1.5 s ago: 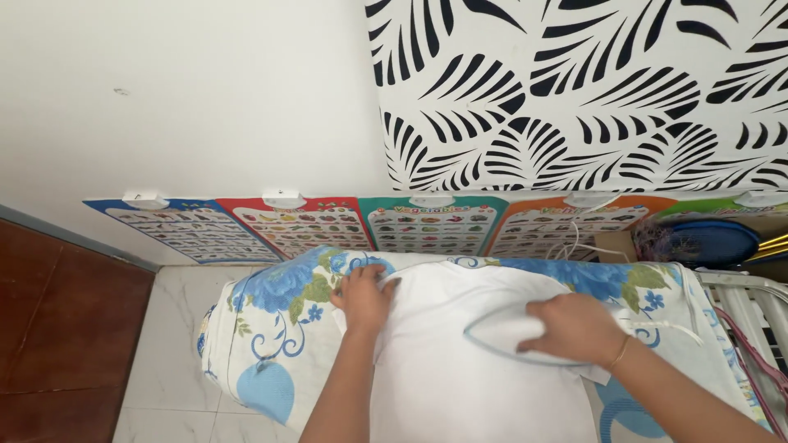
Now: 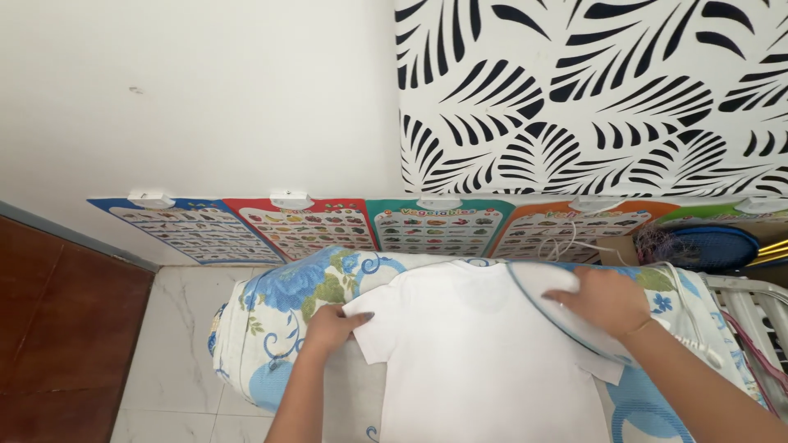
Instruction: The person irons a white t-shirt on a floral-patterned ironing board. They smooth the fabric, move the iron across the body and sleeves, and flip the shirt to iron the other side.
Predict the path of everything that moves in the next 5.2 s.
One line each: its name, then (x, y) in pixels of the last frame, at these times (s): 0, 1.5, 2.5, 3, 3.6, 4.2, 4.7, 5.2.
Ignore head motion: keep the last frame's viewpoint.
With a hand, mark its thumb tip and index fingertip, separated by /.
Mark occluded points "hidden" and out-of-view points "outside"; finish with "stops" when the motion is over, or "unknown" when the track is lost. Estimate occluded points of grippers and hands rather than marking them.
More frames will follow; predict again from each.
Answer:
white clothes iron: (574, 308) (474, 298) (457, 343) (459, 343) (453, 377) (462, 374) (419, 332) (407, 326)
white t-shirt: (488, 359) (482, 362) (491, 371) (491, 375) (495, 351) (492, 351) (476, 359) (476, 359)
left hand: (370, 317)/(357, 321) (354, 320)/(351, 324) (354, 320)/(351, 323) (362, 323)/(352, 320) (368, 326)/(349, 319) (366, 336)/(346, 325) (331, 337)/(332, 307) (327, 341)/(328, 310)
right hand: (543, 296)/(575, 287) (451, 302)/(478, 285) (449, 371)/(462, 344) (451, 365)/(463, 340) (446, 406)/(459, 378) (452, 400)/(467, 373) (405, 348)/(420, 326) (390, 338)/(408, 315)

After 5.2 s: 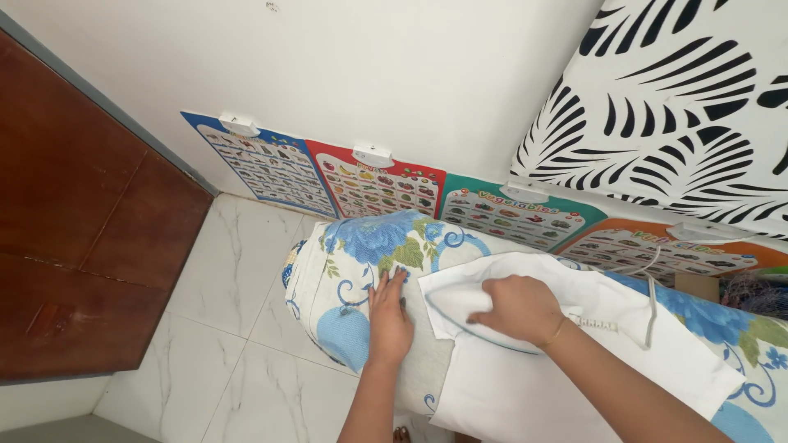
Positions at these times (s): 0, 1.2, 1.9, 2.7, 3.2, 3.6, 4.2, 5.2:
white clothes iron: (490, 313) (481, 317) (487, 311) (480, 305) (485, 312) (485, 303) (507, 301) (479, 301)
right hand: (470, 319)/(492, 302) (470, 331)/(488, 311) (470, 322)/(490, 305) (460, 314)/(480, 295) (476, 333)/(485, 307) (469, 314)/(487, 294) (483, 296)/(511, 288) (460, 312)/(479, 293)

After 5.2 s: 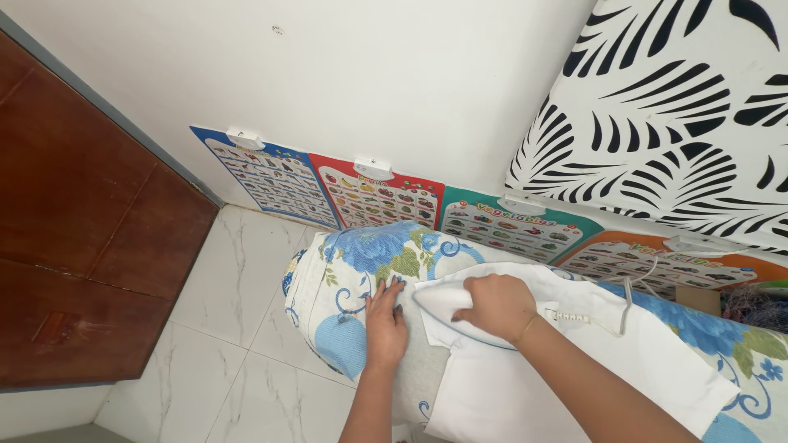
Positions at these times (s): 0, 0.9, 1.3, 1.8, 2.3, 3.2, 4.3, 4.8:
white clothes iron: (475, 310) (515, 334) (534, 307) (551, 313) (564, 315) (608, 376) (549, 358) (558, 336)
left hand: (396, 310)/(403, 285) (430, 311)/(411, 283) (427, 312)/(413, 281) (421, 308)/(413, 281) (421, 309)/(413, 281) (419, 294)/(414, 290) (420, 296)/(407, 265) (418, 296)/(407, 266)
right hand: (457, 321)/(476, 302) (501, 344)/(523, 325) (514, 309)/(541, 297) (531, 310)/(559, 301) (543, 314)/(570, 299) (591, 389)/(611, 363) (534, 376)/(548, 355) (537, 338)/(565, 328)

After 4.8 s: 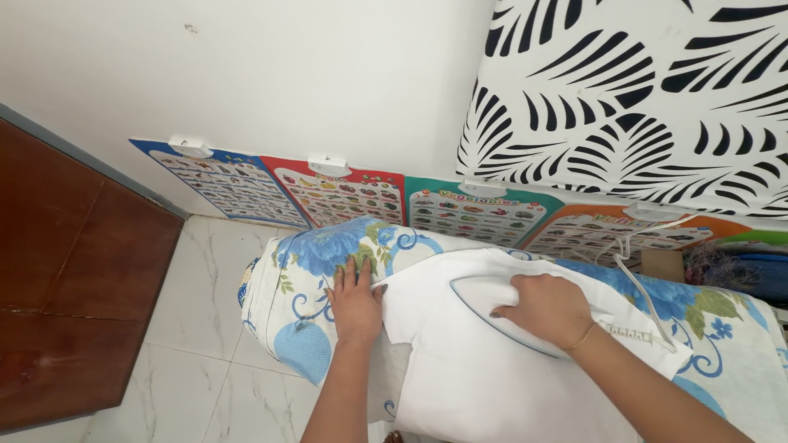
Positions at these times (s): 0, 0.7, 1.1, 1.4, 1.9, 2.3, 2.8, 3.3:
white clothes iron: (513, 311) (503, 317) (482, 346) (496, 337) (513, 295) (463, 322) (511, 296) (571, 345)
right hand: (493, 316)/(521, 302) (486, 328)/(506, 308) (466, 362)/(488, 342) (478, 351)/(501, 332) (489, 297)/(517, 281) (451, 342)/(469, 319) (491, 298)/(517, 281) (557, 357)/(578, 334)

